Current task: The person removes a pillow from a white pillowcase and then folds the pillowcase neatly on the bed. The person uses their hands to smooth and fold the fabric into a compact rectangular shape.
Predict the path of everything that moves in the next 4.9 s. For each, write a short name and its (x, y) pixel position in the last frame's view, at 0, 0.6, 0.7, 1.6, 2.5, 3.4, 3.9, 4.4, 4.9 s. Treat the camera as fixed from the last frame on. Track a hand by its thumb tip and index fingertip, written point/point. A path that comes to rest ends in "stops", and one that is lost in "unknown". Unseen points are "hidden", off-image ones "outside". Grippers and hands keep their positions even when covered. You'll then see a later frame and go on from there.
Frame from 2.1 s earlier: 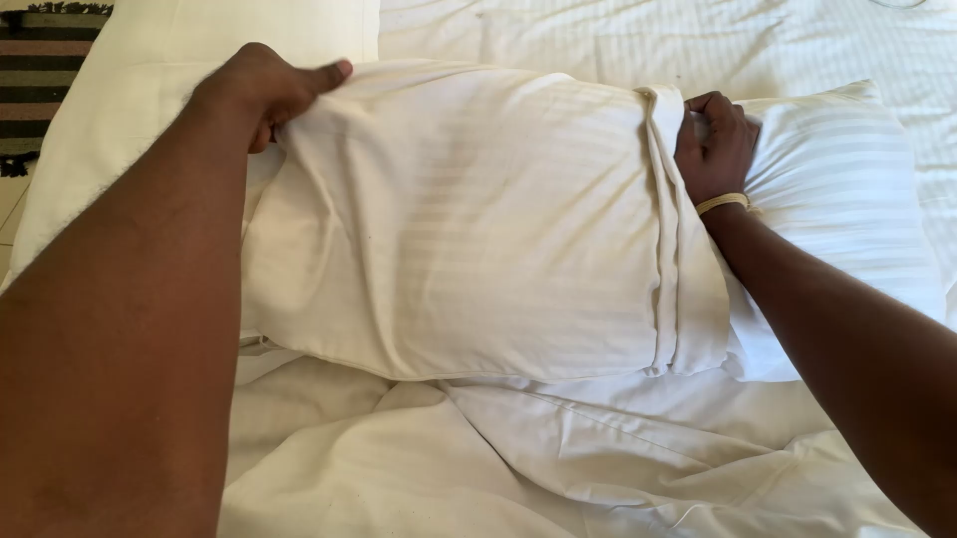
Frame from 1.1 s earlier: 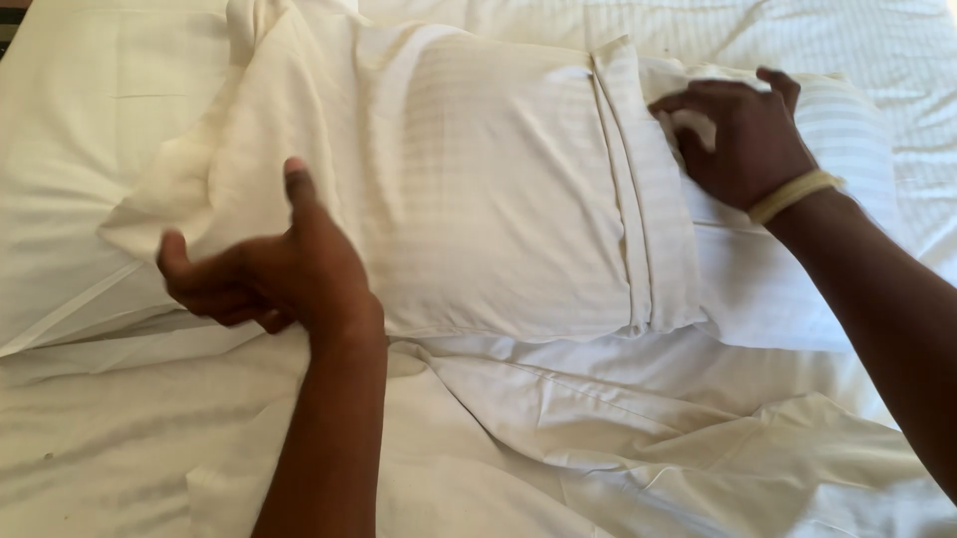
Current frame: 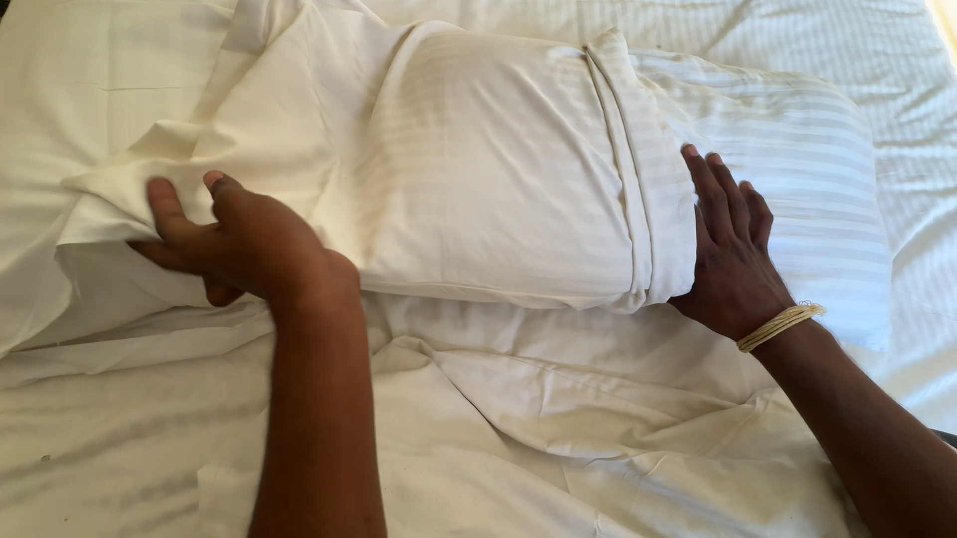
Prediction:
white striped pillow: (785, 194) (777, 188) (774, 188) (777, 187) (801, 192) (812, 158) (802, 164) (761, 183) (761, 198)
white pillowcase: (419, 164) (420, 163) (420, 163) (447, 174) (435, 167) (445, 168) (434, 168) (433, 155) (452, 154)
left hand: (194, 179)/(145, 175) (283, 199)/(187, 245) (359, 162)/(238, 182) (365, 199)/(369, 196) (125, 200)/(145, 167) (441, 117)/(375, 63) (340, 70)/(327, 43) (395, 24)/(344, 38) outside
right hand: (644, 285)/(680, 183) (686, 283)/(681, 171) (680, 284)/(684, 169) (675, 291)/(685, 174) (677, 260)/(707, 162) (678, 110)/(667, 71) (668, 99)/(658, 66) (666, 102)/(685, 25) (661, 84)/(689, 63)

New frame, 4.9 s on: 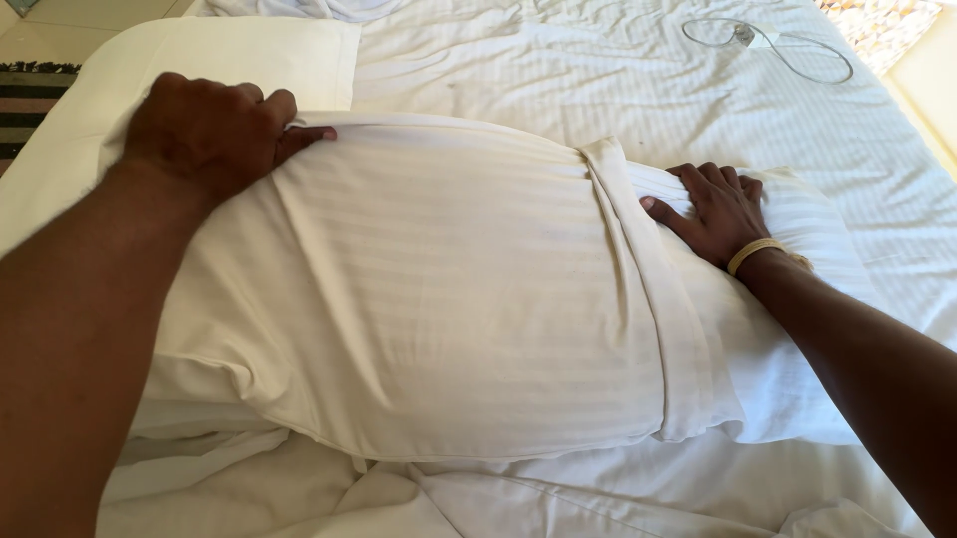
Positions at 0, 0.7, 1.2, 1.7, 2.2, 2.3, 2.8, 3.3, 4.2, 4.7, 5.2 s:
white striped pillow: (763, 329) (775, 349) (806, 303) (819, 309) (804, 292) (810, 293) (854, 274) (849, 262) outside (944, 201) (816, 183)
white pillowcase: (434, 284) (409, 276) (402, 305) (408, 307) (396, 302) (396, 306) (424, 289) (421, 280) (521, 249) (484, 195) (431, 201)
left hand: (314, 142)/(258, 112) (342, 333)/(250, 398) (283, 381)/(291, 372) (192, 421)/(219, 436) (339, 378)/(346, 389) (338, 376)/(336, 368) (218, 391)/(267, 360) (108, 388)/(187, 327) unknown
right hand: (645, 206)/(671, 182) (714, 244)/(707, 189) (684, 444)/(697, 306) (712, 427)/(704, 303) (715, 422)/(700, 297) (722, 420)/(704, 298) (746, 397)/(755, 266) (810, 362)/(828, 237) unknown

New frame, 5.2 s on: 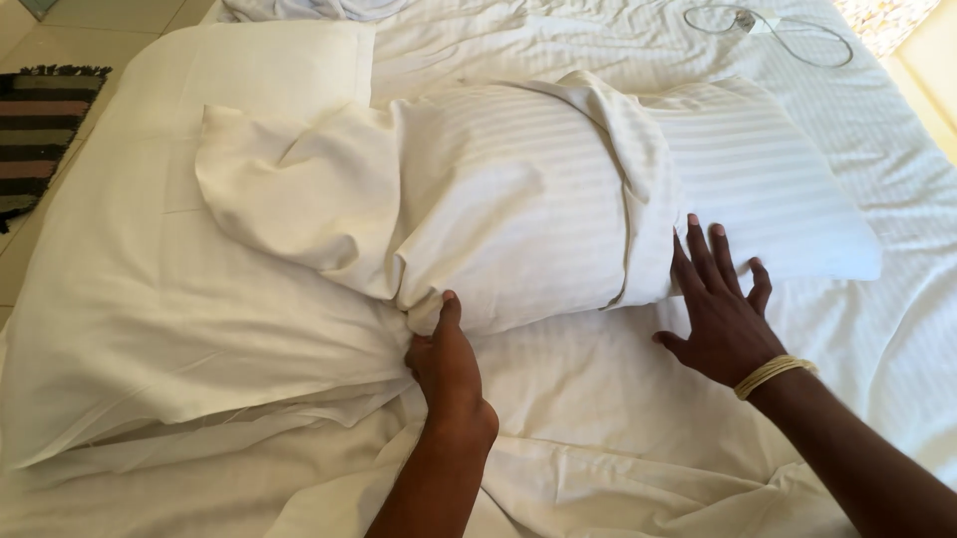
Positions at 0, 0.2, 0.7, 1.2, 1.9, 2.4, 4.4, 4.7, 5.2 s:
white striped pillow: (763, 187) (775, 186) (776, 188) (763, 212) (742, 231) (759, 219) (758, 234) (728, 206) (705, 201)
white pillowcase: (441, 202) (453, 206) (454, 203) (412, 226) (384, 253) (389, 254) (368, 256) (335, 229) (344, 227)
left hand: (442, 293)/(425, 315) (441, 280)/(436, 295) (349, 249)/(282, 232) (243, 235)/(164, 213) (238, 214)/(107, 225) (412, 180)/(380, 160) (281, 131)/(213, 71) (315, 309)/(262, 225) (354, 313)/(282, 213)
right hand: (658, 322)/(677, 226) (666, 318)/(714, 211) (704, 286)/(726, 198) (735, 298)/(695, 224) (710, 268)/(684, 215) (643, 192)/(649, 148) (628, 200)/(642, 163) (630, 248)/(637, 182) (623, 329)/(646, 224)

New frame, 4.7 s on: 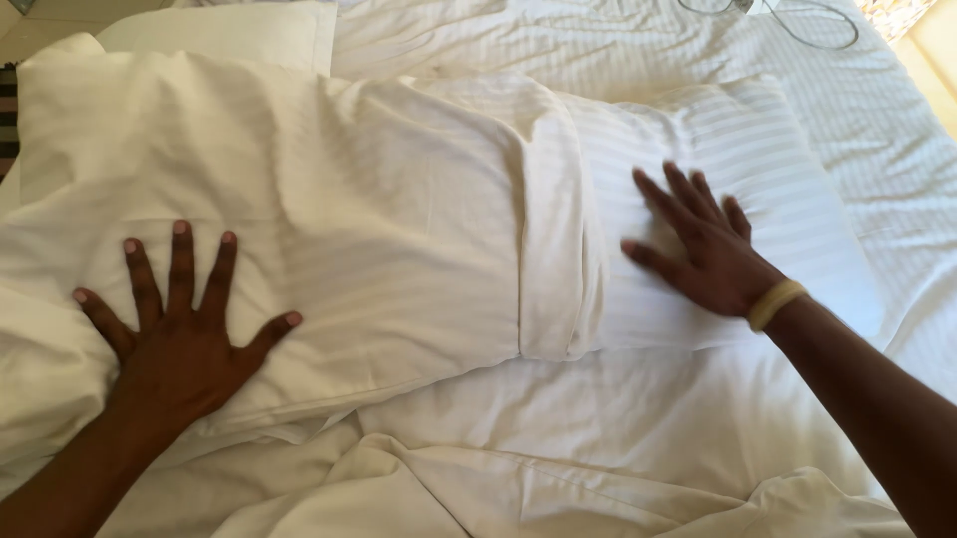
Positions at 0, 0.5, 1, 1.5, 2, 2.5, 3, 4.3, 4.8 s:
white striped pillow: (740, 202) (715, 197) (723, 184) (709, 191) (709, 206) (709, 206) (709, 206) (730, 187) (721, 183)
white pillowcase: (307, 239) (321, 233) (329, 226) (337, 229) (297, 241) (295, 244) (290, 247) (316, 242) (318, 250)
left hand: (287, 329)/(226, 238) (336, 326)/(254, 221) (332, 356)/(261, 226) (334, 350)/(261, 224) (349, 350)/(257, 218) (478, 366)/(478, 231) (439, 343)/(479, 234) (482, 370)/(395, 233) (464, 369)/(400, 246)
right hand: (631, 250)/(639, 175) (625, 337)/(648, 223) (713, 289)/(665, 204) (723, 265)/(707, 177) (652, 319)/(663, 220) (553, 357)/(544, 337) (546, 343)/(562, 341) (612, 221)/(632, 160) (652, 321)/(639, 222)

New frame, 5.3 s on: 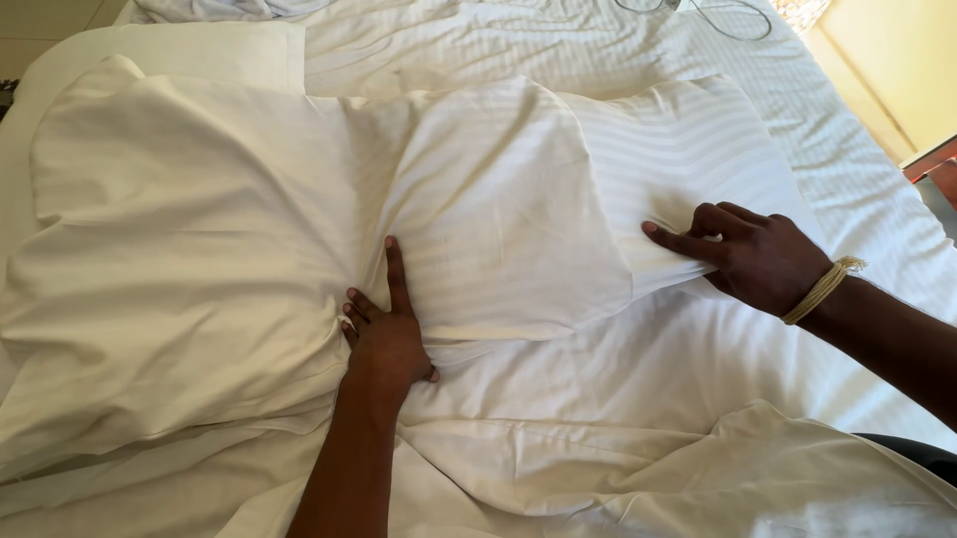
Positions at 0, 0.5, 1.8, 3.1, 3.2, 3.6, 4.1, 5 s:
white striped pillow: (688, 172) (675, 188) (651, 218) (657, 206) (657, 207) (647, 214) (648, 210) (648, 204)
white pillowcase: (307, 247) (308, 253) (312, 262) (295, 267) (304, 273) (300, 292) (302, 289) (304, 276)
left hand: (437, 375)/(387, 245) (443, 374)/(382, 260) (372, 200)/(338, 172) (497, 317)/(404, 223) (507, 347)/(409, 236) (458, 391)/(408, 253) (411, 347)/(409, 248) (410, 340)/(412, 250)
right hand: (708, 274)/(642, 224) (672, 255)/(642, 200) (553, 125)/(580, 104) (614, 337)/(587, 238) (619, 321)/(589, 232) (643, 316)/(598, 231) (621, 292)/(611, 218) (688, 263)/(654, 190)

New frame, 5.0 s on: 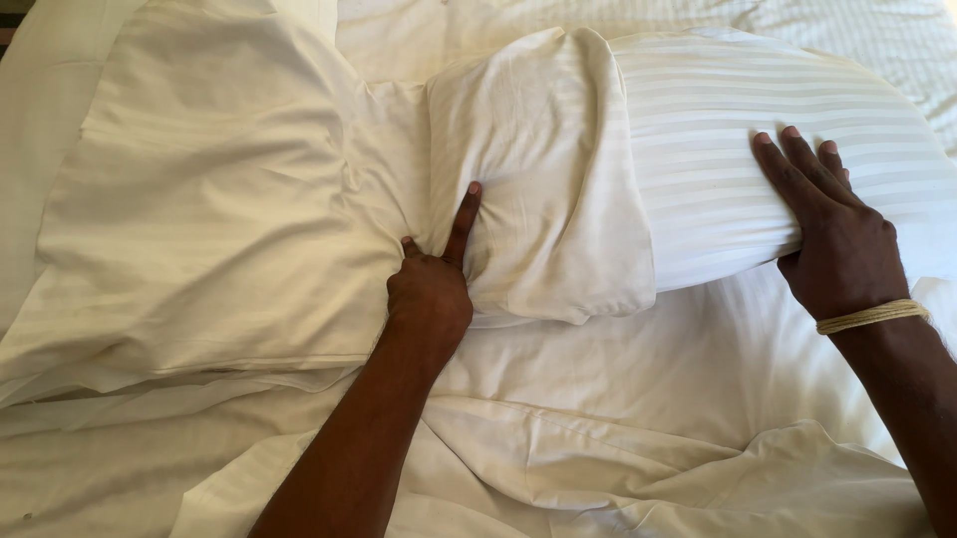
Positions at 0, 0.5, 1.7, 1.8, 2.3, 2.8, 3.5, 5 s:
white striped pillow: (740, 157) (736, 183) (734, 193) (733, 190) (756, 160) (774, 170) (735, 163) (651, 191)
white pillowcase: (344, 202) (343, 191) (347, 189) (348, 183) (348, 180) (362, 190) (371, 205) (364, 195)
left hand: (448, 286)/(461, 187) (480, 291)/(469, 186) (465, 167)/(444, 132) (463, 167)/(442, 132) (572, 270)/(499, 141) (484, 283)/(529, 179) (477, 296)/(524, 188) (565, 318)/(528, 189)
right hand: (776, 229)/(756, 137) (754, 205)/(762, 130) (644, 124)/(679, 66) (649, 124)/(685, 66) (651, 313)/(659, 196) (694, 279)/(667, 186) (750, 262)/(684, 179) (531, 112)/(550, 77)

